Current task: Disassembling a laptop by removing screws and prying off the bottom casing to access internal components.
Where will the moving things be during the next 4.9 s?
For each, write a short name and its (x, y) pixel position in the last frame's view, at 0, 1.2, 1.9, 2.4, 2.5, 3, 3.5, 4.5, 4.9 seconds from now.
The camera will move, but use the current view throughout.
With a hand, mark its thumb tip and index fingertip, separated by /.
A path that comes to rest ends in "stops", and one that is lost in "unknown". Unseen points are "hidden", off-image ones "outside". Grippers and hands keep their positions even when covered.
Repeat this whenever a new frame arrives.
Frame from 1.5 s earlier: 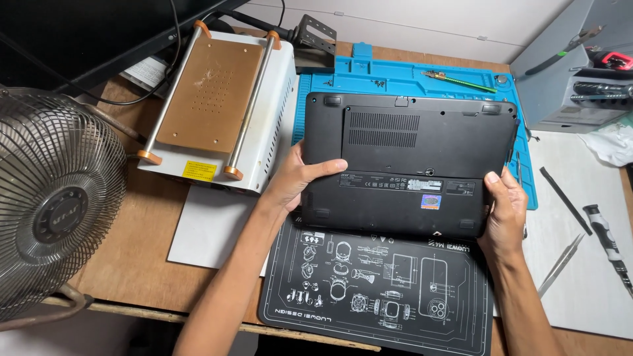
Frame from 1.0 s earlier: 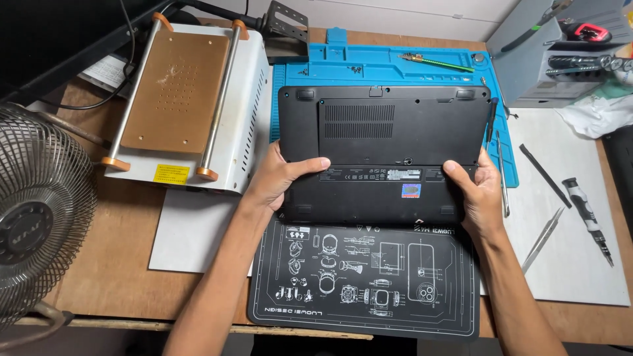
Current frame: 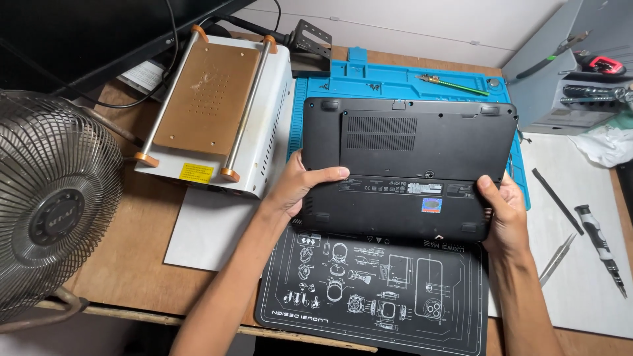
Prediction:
black laptop bottom casing: (404, 168) (389, 231) (389, 213) (388, 196) (389, 198) (386, 217) (416, 187) (423, 141) (418, 134)
left hand: (346, 173)/(346, 153) (359, 207)/(375, 186) (352, 183)/(359, 170) (349, 175)/(357, 153) (351, 177)/(360, 153) (363, 189)/(373, 163) (338, 169)/(364, 153) (355, 179)/(354, 156) (354, 175)/(350, 156)
right hand: (482, 180)/(475, 159) (427, 172)/(420, 170) (440, 104)/(425, 103) (410, 125)/(418, 115) (407, 125)/(416, 120) (392, 125)/(396, 135) (470, 92)/(472, 114) (525, 61)/(519, 89) (527, 58)/(514, 84)

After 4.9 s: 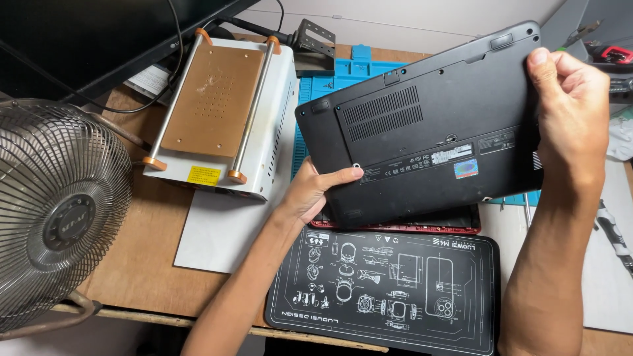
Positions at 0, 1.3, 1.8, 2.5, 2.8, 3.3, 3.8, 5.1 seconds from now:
black laptop bottom casing: (425, 131) (422, 132) (420, 134) (418, 141) (415, 152) (414, 150) (414, 150) (416, 166)
left hand: (361, 174)/(356, 155) (347, 157)/(340, 146) (345, 157)/(342, 143) (339, 149)/(333, 139) (331, 144)/(328, 134) (326, 141)/(322, 141) (325, 140)/(321, 140) (331, 146)/(329, 143)
right hand: (537, 49)/(524, 76) (530, 50)/(520, 72) (522, 54)/(513, 75) (511, 59)/(504, 84) (504, 68)/(502, 93) (503, 66)/(492, 81) (503, 76)/(502, 86) (498, 74)/(490, 91)

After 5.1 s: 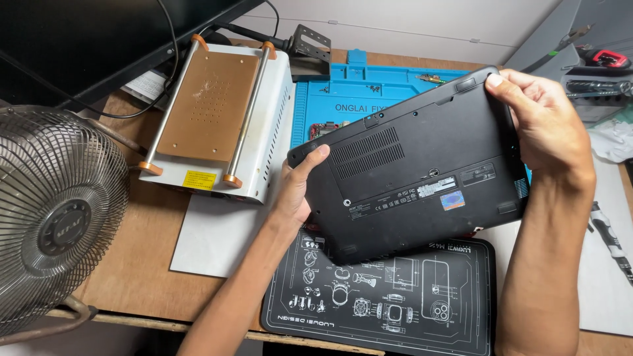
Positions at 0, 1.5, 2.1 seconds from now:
black laptop bottom casing: (409, 168) (406, 171) (405, 200)
left hand: (326, 149)/(324, 146) (328, 150)/(319, 151) (340, 159)/(333, 159)
right hand: (489, 77)/(482, 94) (444, 111)/(465, 84) (405, 148)/(416, 134)

